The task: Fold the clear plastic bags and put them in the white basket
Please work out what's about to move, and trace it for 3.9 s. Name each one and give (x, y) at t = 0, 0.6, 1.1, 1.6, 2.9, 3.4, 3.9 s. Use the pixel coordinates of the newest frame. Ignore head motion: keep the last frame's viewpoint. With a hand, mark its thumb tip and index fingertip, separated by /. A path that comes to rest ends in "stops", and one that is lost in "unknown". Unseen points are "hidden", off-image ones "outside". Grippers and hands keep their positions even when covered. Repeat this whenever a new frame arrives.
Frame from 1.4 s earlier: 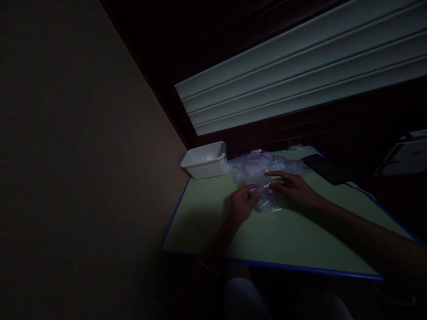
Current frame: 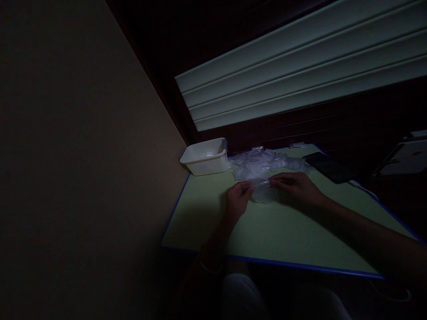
clear plastic bag: (262, 190) (265, 193) (263, 192) (262, 190) (266, 195) (267, 197) (266, 200)
left hand: (254, 188)/(251, 183) (255, 188)/(253, 189) (256, 188)/(255, 186) (258, 191)/(258, 188) (262, 195)/(260, 192) (261, 195)/(261, 195) (254, 190)/(255, 192)

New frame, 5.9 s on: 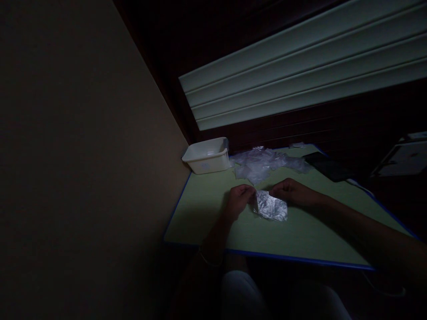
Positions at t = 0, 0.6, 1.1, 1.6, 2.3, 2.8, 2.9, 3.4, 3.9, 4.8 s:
clear plastic bag: (271, 205) (263, 188) (266, 196) (264, 194) (263, 192) (263, 191) (264, 191) (263, 196) (258, 187) (256, 187)
right hand: (270, 194)/(270, 202) (270, 180)/(269, 185) (270, 189)/(277, 197) (268, 190)/(273, 197) (270, 185)/(269, 191) (270, 185)/(273, 192) (270, 185)/(270, 188) (272, 188)/(268, 192) (270, 188)/(262, 169) (264, 205)/(258, 176)

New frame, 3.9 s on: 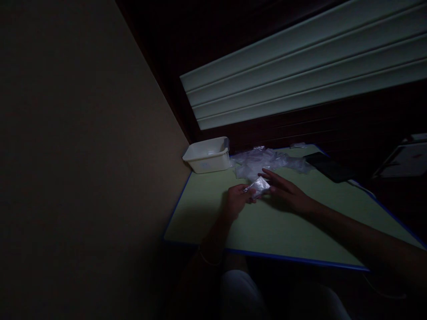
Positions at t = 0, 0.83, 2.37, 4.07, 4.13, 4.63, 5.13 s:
clear plastic bag: (258, 187) (257, 187) (265, 198) (264, 197) (265, 198) (267, 205) (268, 199)
left hand: (257, 189)/(255, 189) (257, 188)/(256, 188) (261, 194)/(277, 206) (262, 195)/(274, 203) (261, 195)/(272, 201) unknown
right hand: (270, 188)/(262, 169) (264, 205)/(258, 176) (278, 179)/(254, 183) (274, 184)/(254, 182) (274, 185)/(255, 184) (273, 185)/(252, 190) unknown

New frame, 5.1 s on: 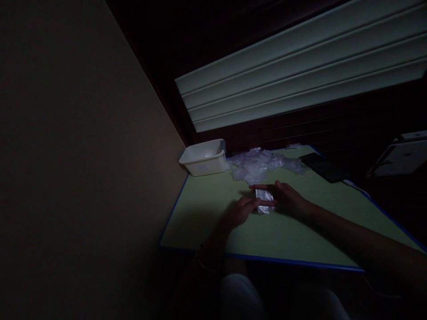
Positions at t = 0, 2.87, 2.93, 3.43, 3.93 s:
clear plastic bag: (265, 201) (264, 198) (264, 198) (266, 192) (263, 201)
left hand: (260, 199)/(273, 209) (260, 199)/(275, 208) (260, 199)/(276, 209) (266, 207)/(279, 217) (264, 198)/(268, 208)

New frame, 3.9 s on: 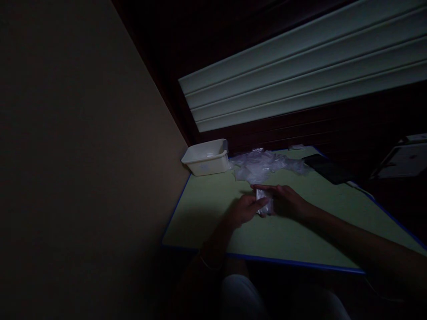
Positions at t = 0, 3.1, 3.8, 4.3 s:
left hand: (267, 198)/(270, 209) (254, 191)/(260, 194) (256, 192)/(269, 198) (261, 196)/(274, 207)

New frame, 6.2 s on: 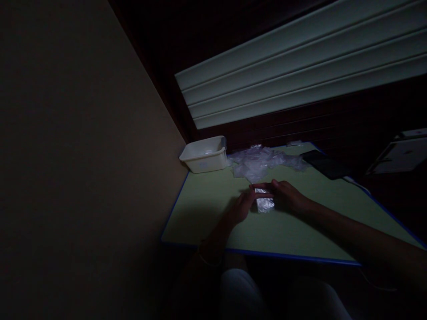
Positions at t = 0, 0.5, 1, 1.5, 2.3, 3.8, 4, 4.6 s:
clear plastic bag: (265, 200) (265, 195) (267, 193) (266, 201) (265, 197) (270, 187) (270, 188) (266, 193)
right hand: (269, 180)/(252, 185) (272, 175)/(253, 183) (276, 171)/(254, 179) (269, 180)/(253, 187) (270, 179)/(253, 186) (280, 168)/(264, 173) (280, 169)/(263, 174) (274, 176)/(257, 178)

